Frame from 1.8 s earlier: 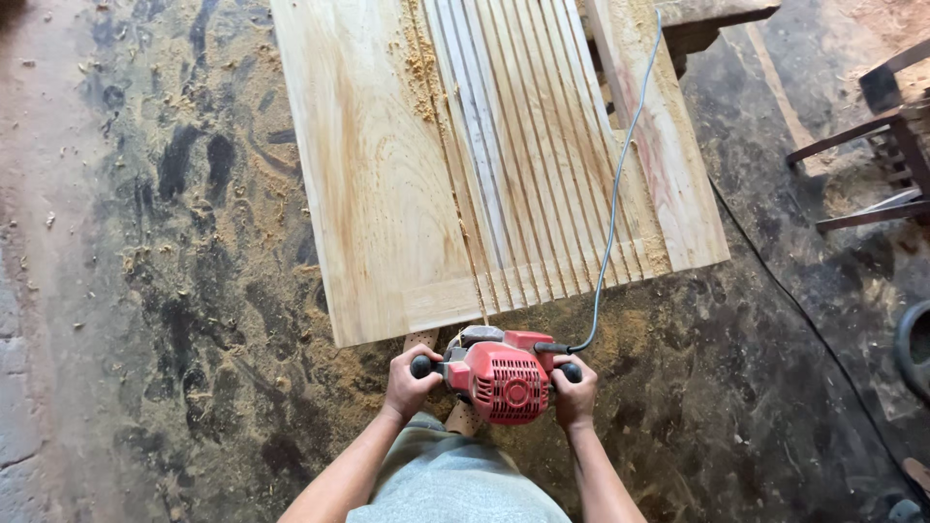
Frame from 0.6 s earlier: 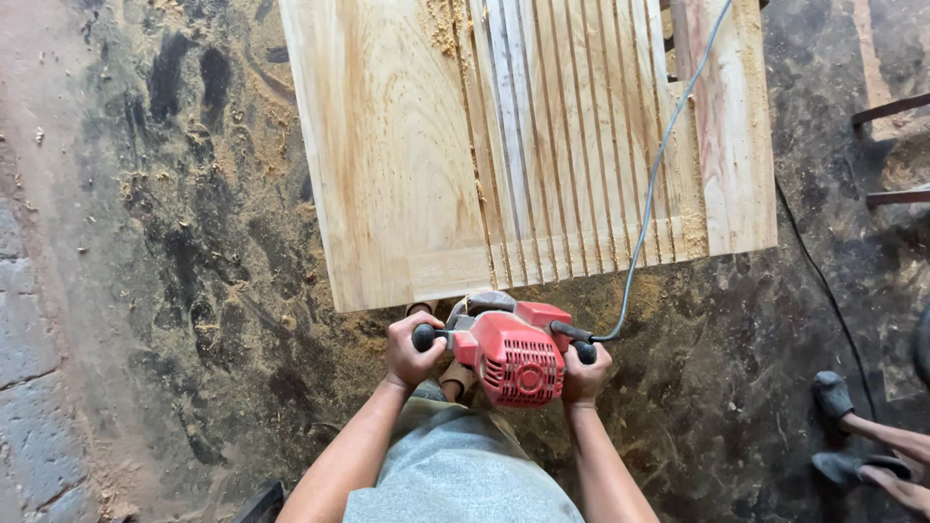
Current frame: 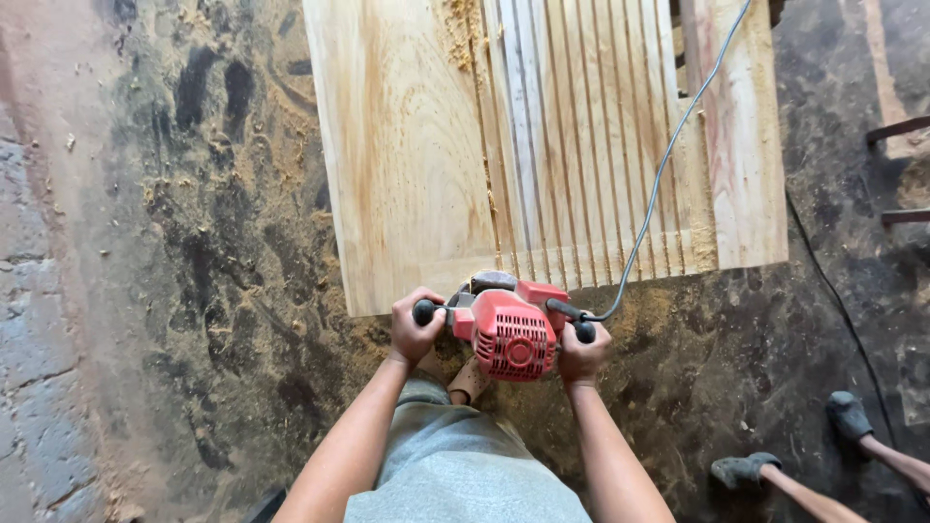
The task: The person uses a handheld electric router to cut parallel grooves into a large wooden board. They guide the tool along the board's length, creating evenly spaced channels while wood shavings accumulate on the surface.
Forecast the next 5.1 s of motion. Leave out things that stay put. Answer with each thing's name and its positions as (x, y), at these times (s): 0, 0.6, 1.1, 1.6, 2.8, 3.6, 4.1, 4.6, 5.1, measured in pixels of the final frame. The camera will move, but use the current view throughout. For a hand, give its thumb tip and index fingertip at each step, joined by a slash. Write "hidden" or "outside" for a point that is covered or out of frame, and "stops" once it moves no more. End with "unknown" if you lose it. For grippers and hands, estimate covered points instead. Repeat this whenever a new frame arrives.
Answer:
left hand: (442, 309)/(441, 302) (438, 296)/(434, 299) (438, 293)/(436, 301) (439, 293)/(437, 299) (440, 300)/(439, 302) (412, 297)/(411, 299) (398, 297)/(399, 299) (431, 298)/(433, 300) (438, 301)/(441, 302)
right hand: (568, 321)/(568, 320) (560, 324)/(560, 308) (555, 331)/(556, 302) (555, 331)/(557, 299) (586, 310)/(563, 318) (578, 309)/(554, 314) (571, 301)/(550, 307) (579, 310)/(560, 317) (585, 316)/(565, 324)

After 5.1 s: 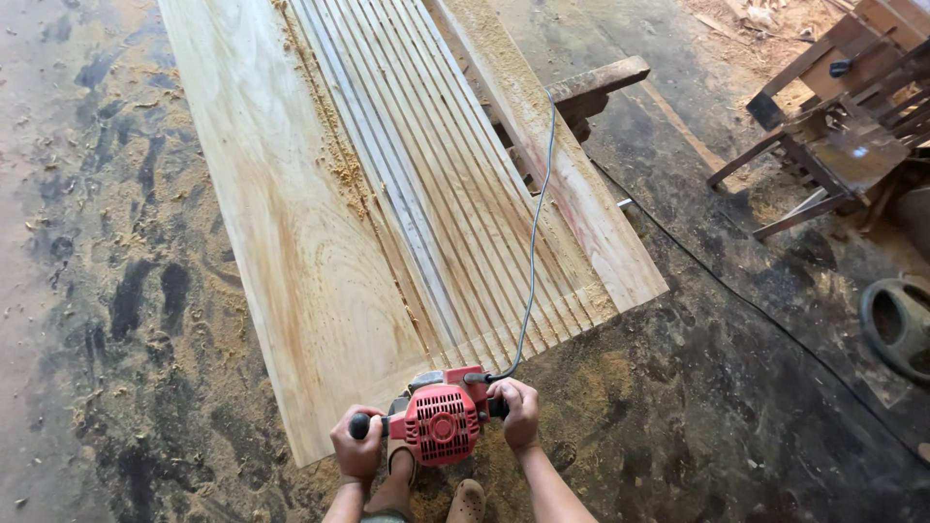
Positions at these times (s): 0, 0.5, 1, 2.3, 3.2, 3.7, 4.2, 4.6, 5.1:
red electric router: (439, 421) (436, 422) (441, 424) (448, 418) (434, 402) (435, 397) (436, 402) (452, 405) (450, 409)
left hand: (375, 417)/(378, 418) (373, 418)/(376, 419) (375, 420)/(377, 420) (374, 418)/(376, 414) (377, 391)/(375, 392) (371, 397)/(373, 401) (374, 407)/(373, 412) stops
right hand: (508, 386)/(496, 400) (504, 387)/(496, 402) (507, 388)/(497, 402) (512, 386)/(500, 399) (503, 381)/(496, 393) (687, 263)/(713, 219) (730, 203)/(755, 155) (538, 388)/(523, 382) (514, 378)/(504, 391)

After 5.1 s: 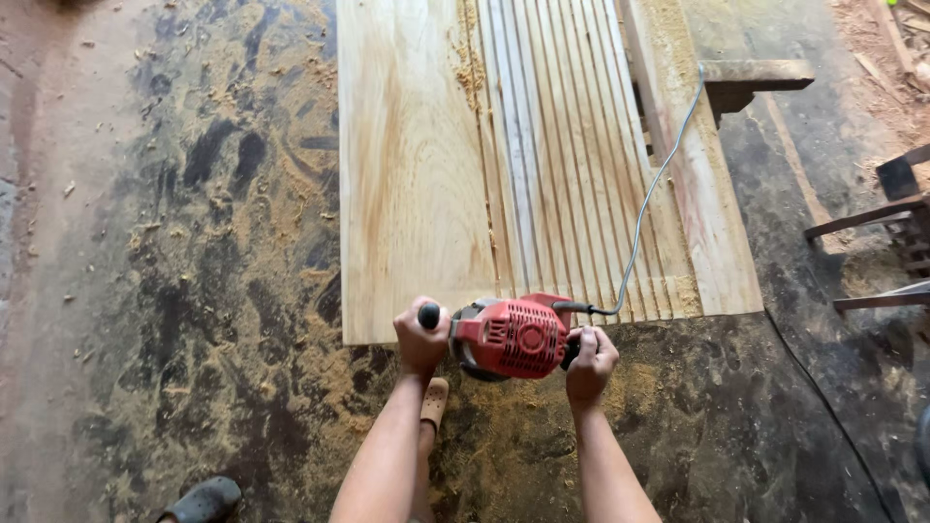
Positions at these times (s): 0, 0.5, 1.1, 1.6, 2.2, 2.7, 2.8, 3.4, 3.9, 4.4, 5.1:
red electric router: (511, 337) (511, 326) (513, 323) (512, 321) (509, 312) (508, 311) (508, 310) (507, 303) (491, 297) (491, 293) (502, 296)
left hand: (438, 310)/(436, 315) (435, 309)/(434, 317) (435, 306)/(428, 321) (435, 305)/(429, 316) (430, 296)/(425, 308) (432, 296)/(427, 305) (431, 295)/(426, 305) (430, 287)/(425, 299) (427, 284)/(427, 283) (421, 279)/(423, 278) (432, 277)/(434, 285)
right hand: (588, 330)/(570, 340) (578, 323)/(575, 331) (581, 320)/(578, 331) (580, 318)/(576, 328) (577, 310)/(575, 323) (578, 310)/(574, 319) (578, 309)/(574, 319) (580, 304)/(577, 312) (575, 300)/(568, 308) stops

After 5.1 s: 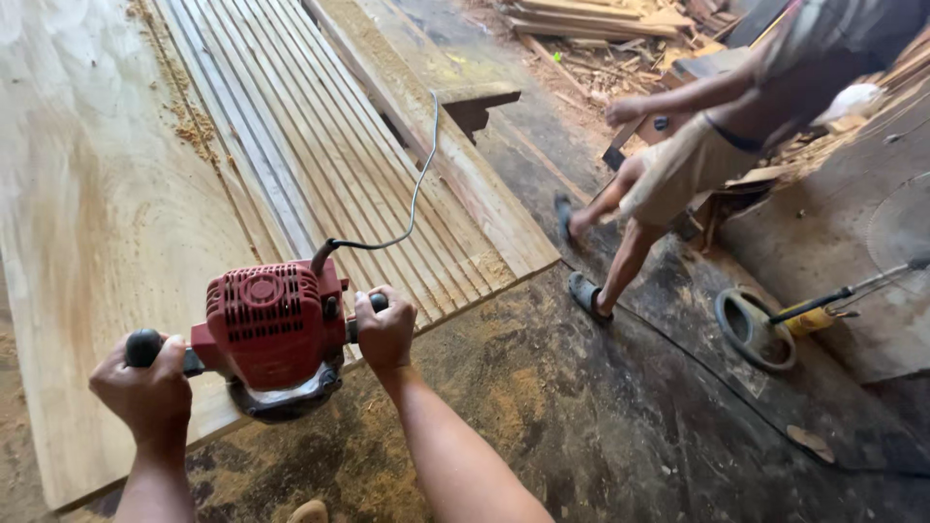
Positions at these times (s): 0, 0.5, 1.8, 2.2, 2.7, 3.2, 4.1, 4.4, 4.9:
red electric router: (273, 331) (276, 335) (278, 314) (278, 313) (274, 309) (265, 308) (257, 305) stops
left hand: (166, 348)/(175, 358) (167, 344)/(160, 360) (163, 332)/(160, 346) (164, 329)/(160, 345) (162, 324)/(158, 336) (160, 316)/(155, 334) (157, 311)/(161, 323) stops
right hand: (360, 293)/(362, 306) (358, 293)/(362, 305) (358, 283)/(361, 297) (358, 281)/(359, 295) (355, 278)/(356, 290) (350, 272)/(352, 285) (344, 266)/(344, 281) stops

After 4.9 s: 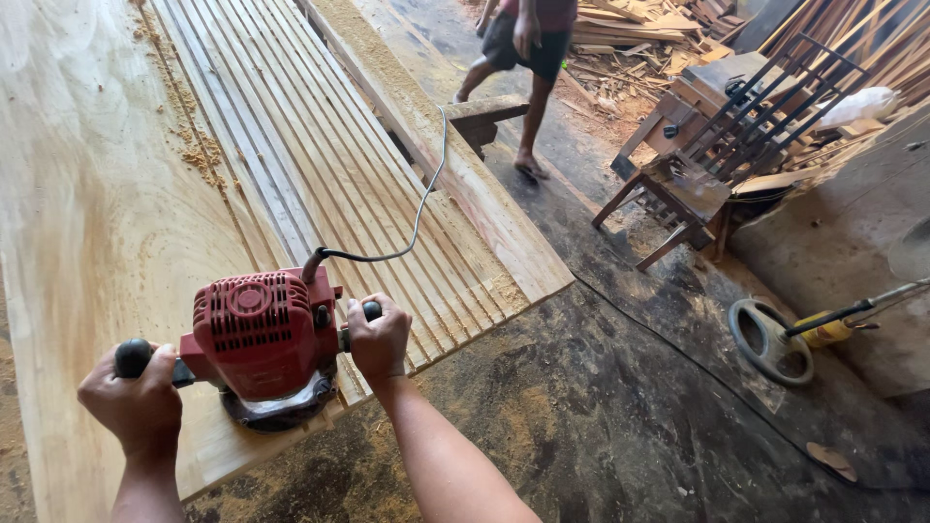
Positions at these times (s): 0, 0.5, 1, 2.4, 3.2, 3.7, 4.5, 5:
red electric router: (262, 343) (263, 341) (263, 343) (257, 292) (250, 273) (247, 273) (266, 311) (273, 341)
left hand: (159, 353)/(165, 361) (159, 354)/(165, 360) (161, 350)/(164, 361) (145, 306)/(134, 321) (138, 282)/(129, 300) (109, 268)/(140, 298) (125, 310)/(155, 338) (131, 346)/(168, 372)
right hand: (352, 300)/(352, 313) (352, 299)/(352, 312) (354, 300)/(354, 313) (338, 265)/(340, 279) (330, 249)/(334, 263) (346, 244)/(331, 271) (361, 277)/(350, 303) (375, 302)/(362, 327)

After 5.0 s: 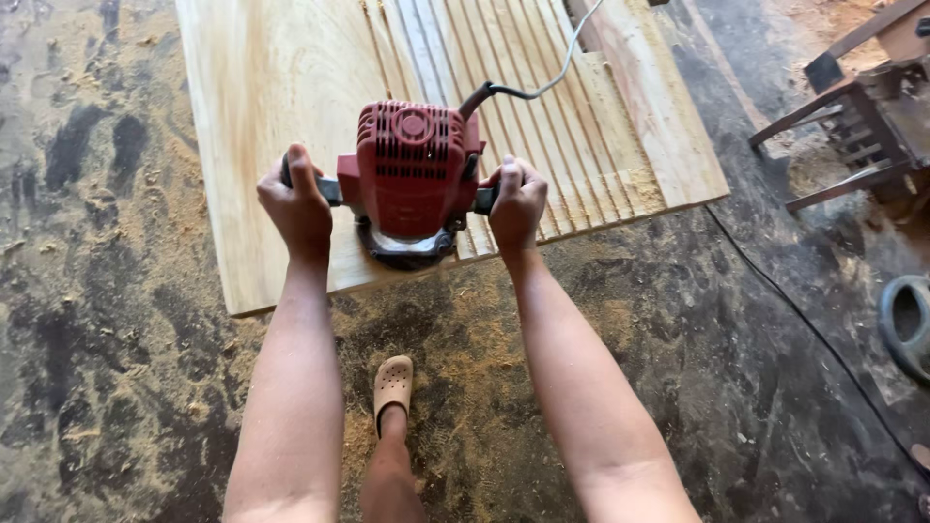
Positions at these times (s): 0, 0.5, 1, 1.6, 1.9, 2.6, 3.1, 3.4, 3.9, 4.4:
red electric router: (410, 177) (409, 196) (409, 196) (415, 201) (426, 208) (437, 223) (444, 235) (441, 228) (431, 193) (427, 177)
left hand: (293, 149)/(319, 183) (295, 165)/(322, 200) (297, 166)/(322, 199) (298, 173)/(323, 208) (309, 181)/(329, 214) (312, 198)/(334, 229) (321, 210)/(337, 246) (317, 207)/(336, 237) (307, 174)/(323, 204) (307, 158)/(323, 188)
right hand: (513, 160)/(493, 184) (513, 176)/(493, 199) (515, 176)/(495, 200) (519, 181)/(497, 204) (525, 188)/(505, 211) (536, 205)/(515, 229) (541, 217)/(524, 241) (539, 211)/(523, 231) (528, 180)/(511, 205) (523, 165)/(506, 190)

